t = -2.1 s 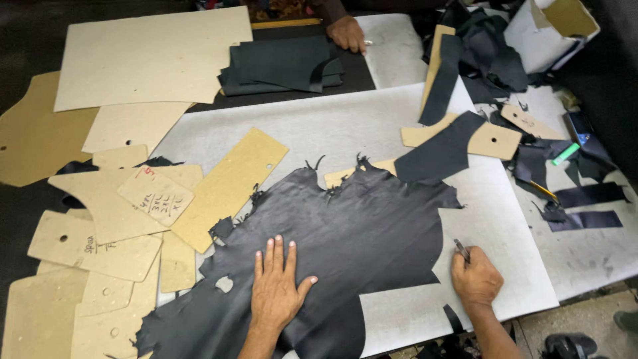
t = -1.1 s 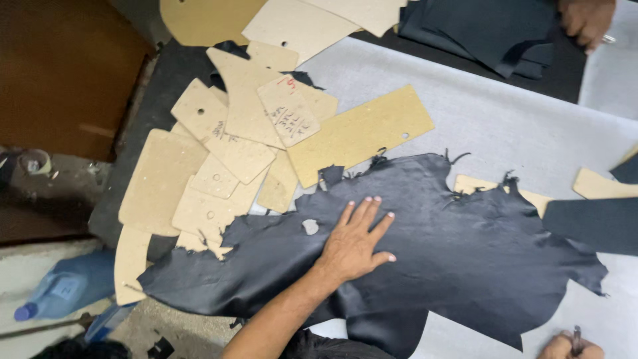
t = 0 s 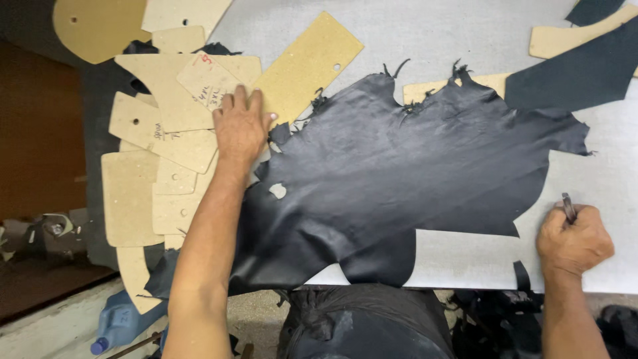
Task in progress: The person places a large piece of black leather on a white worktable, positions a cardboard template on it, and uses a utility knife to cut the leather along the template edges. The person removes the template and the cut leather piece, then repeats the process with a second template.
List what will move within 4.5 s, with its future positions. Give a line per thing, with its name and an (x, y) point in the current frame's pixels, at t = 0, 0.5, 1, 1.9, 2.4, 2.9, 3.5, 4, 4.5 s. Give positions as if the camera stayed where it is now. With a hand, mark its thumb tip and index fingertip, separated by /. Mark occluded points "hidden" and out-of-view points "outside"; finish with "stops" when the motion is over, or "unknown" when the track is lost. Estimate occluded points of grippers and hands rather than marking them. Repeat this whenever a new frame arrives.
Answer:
rectangular cardboard template: (304, 75) (306, 71) (360, 150) (440, 232) hidden hidden (624, 138) (447, 208) (440, 192)
metal utility knife: (569, 207) (564, 203) (553, 205) (568, 233) (626, 263) (604, 275) outside (568, 220) (602, 215)
left hand: (276, 117)/(257, 90) (280, 123)/(271, 87) (297, 164)/(305, 155) (339, 213)/(340, 199) (288, 246)/(287, 234) (350, 256)/(330, 220) (300, 254)/(270, 230) (365, 246)/(349, 216) (377, 234)/(363, 201)
right hand: (565, 215)/(566, 221) (561, 205)/(561, 211) (548, 203)/(551, 210) (535, 236)/(530, 230) outside outside outside (542, 216)/(538, 205) (575, 206)/(576, 198)

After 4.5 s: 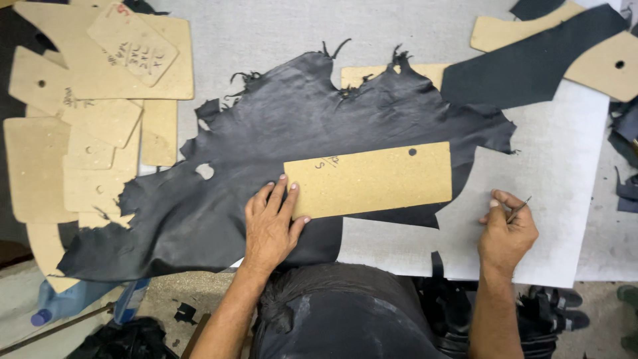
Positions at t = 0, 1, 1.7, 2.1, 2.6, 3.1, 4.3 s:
large black leather hide: (304, 140) (304, 140) (304, 140) (304, 140) (294, 139) (310, 167) (301, 136)
rectangular cardboard template: (369, 182) (362, 184) (377, 178) (396, 166) (416, 168) (579, 203) (345, 184)
metal utility knife: (514, 211) (417, 236) (430, 223) (439, 197) (464, 193) (539, 307) (459, 226)
left hand: (307, 219)/(294, 186) (300, 219)/(286, 191) (298, 220)/(289, 191) (201, 219)/(195, 202) (159, 196)/(127, 175) (154, 197)/(129, 178) (278, 216)/(264, 183)
right hand: (494, 202)/(496, 194) (418, 235)/(420, 217) (430, 219)/(434, 204) (423, 205)/(452, 196) (434, 210)/(472, 192) (567, 293)/(564, 300) (445, 216)/(456, 201)

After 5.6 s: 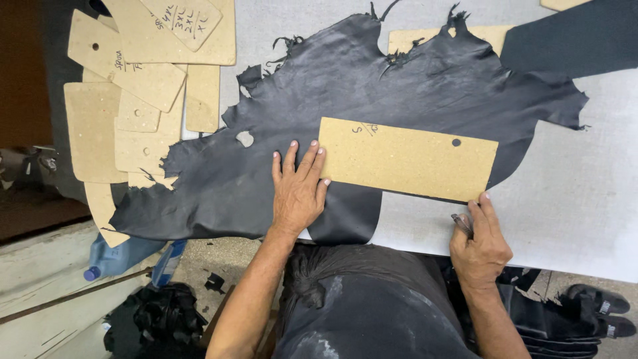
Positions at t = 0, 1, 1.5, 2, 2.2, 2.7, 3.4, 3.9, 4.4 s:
metal utility knife: (463, 224) (473, 223) (495, 219) (500, 216) (490, 213) (564, 218) (471, 165) (361, 122) (491, 155)
left hand: (326, 180)/(320, 150) (330, 183)/(322, 151) (307, 286)/(332, 261) (315, 292)/(344, 263) (323, 291)/(350, 258) (371, 234)/(369, 202) (400, 220)/(398, 172) (396, 222)/(395, 177) (390, 216)/(389, 175)
right hand: (465, 217)/(473, 204) (478, 215)/(486, 210) (496, 228)/(495, 223) (499, 228)/(498, 219) (489, 226)/(486, 217) (544, 224)/(558, 212) (477, 179)/(479, 156) (361, 134)/(342, 116) (492, 172)/(469, 149)

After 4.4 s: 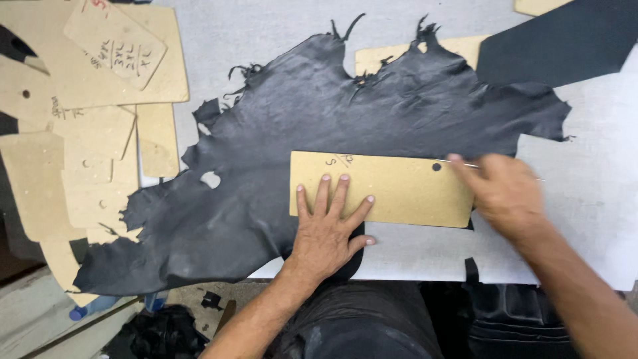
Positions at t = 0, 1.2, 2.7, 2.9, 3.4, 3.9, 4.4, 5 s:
large black leather hide: (304, 140) (304, 140) (304, 140) (304, 140) (304, 140) (304, 140) (304, 140) (308, 120)
rectangular cardboard template: (382, 189) (396, 189) (416, 186) (407, 185) (386, 183) (381, 195) outside outside
metal utility knife: (474, 166) (453, 264) (307, 236) (338, 226) (438, 231) (512, 217) (511, 187) (522, 128)
rectangular black leather piece: hidden hidden hidden hidden hidden (409, 159) outside outside
left hand: (376, 243)/(370, 199) (413, 196)/(413, 187) (353, 168)/(398, 156) (343, 167)/(397, 152) (343, 194)/(373, 153) (353, 208)/(358, 172) (345, 53)/(371, 9) (147, 259)/(104, 295)
right hand: (476, 183)/(451, 160) (442, 275)/(455, 257) (311, 247)/(310, 228) (331, 236)/(317, 217) (452, 242)/(441, 230) (519, 215)/(523, 212) (504, 187)/(511, 187) (506, 144)/(517, 152)

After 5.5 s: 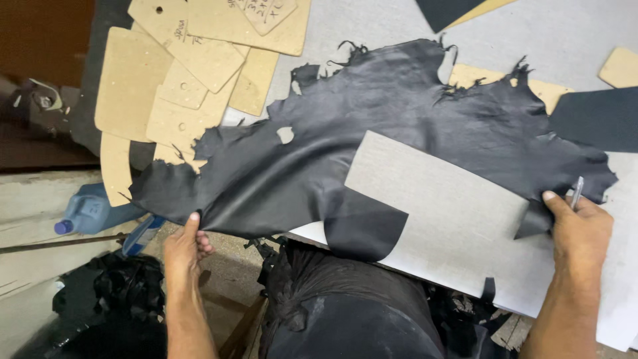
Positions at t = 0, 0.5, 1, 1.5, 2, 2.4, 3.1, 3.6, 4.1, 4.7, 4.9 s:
large black leather hide: (369, 118) (340, 157) (359, 169) (369, 165) (364, 167) (364, 167) (364, 167) (364, 167) (364, 167) (344, 155) (343, 153)
metal utility knife: (576, 194) (529, 220) (515, 230) (586, 220) (605, 258) (624, 295) (530, 248) (556, 283) (528, 230) (518, 252) (511, 252)
curved cardboard template with hole: (620, 68) (620, 68) (620, 68) (620, 68) (620, 68) (599, 176) (450, 218) (465, 232) (449, 200) (432, 192) (432, 191)
left hand: (194, 213)/(202, 229) (160, 250)/(173, 262) (355, 203)/(341, 159) (491, 267)/(517, 223) (384, 193)/(382, 148) (368, 164)/(369, 130) (379, 213)/(380, 194) (425, 184)/(441, 148) (387, 192)/(391, 166) (454, 249)/(470, 209) (478, 254)/(495, 212)
right hand: (549, 197)/(554, 210) (509, 221)/(515, 242) (498, 229)/(503, 253) (580, 208)/(575, 222) outside (617, 240)/(612, 241) (499, 250)/(506, 264) (522, 270)/(526, 275) (500, 228)/(508, 240) (502, 245)/(506, 258) (501, 246)/(504, 265)

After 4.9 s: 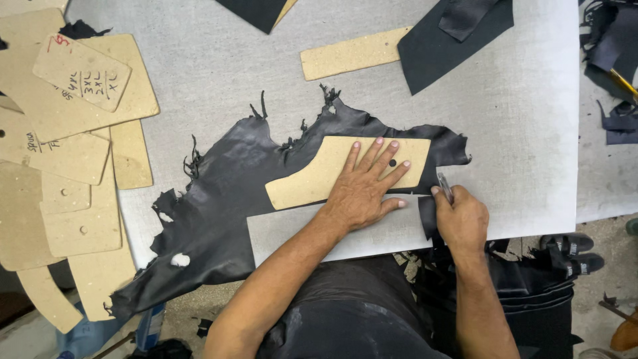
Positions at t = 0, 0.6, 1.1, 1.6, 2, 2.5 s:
metal utility knife: (446, 188) (478, 143) (431, 193) (427, 198) (432, 197) (436, 199)
curved cardboard template with hole: (354, 168) (365, 170) (362, 171) (367, 168) stops
left hand: (411, 208)/(410, 162) (417, 215)/(419, 166) (417, 213)/(419, 167) (292, 209)/(287, 186) (296, 208)/(289, 190) (296, 210)/(290, 192)
right hand: (434, 187)/(446, 202) (467, 143)/(479, 153) (435, 190)/(435, 179) (424, 192)/(428, 182) stops

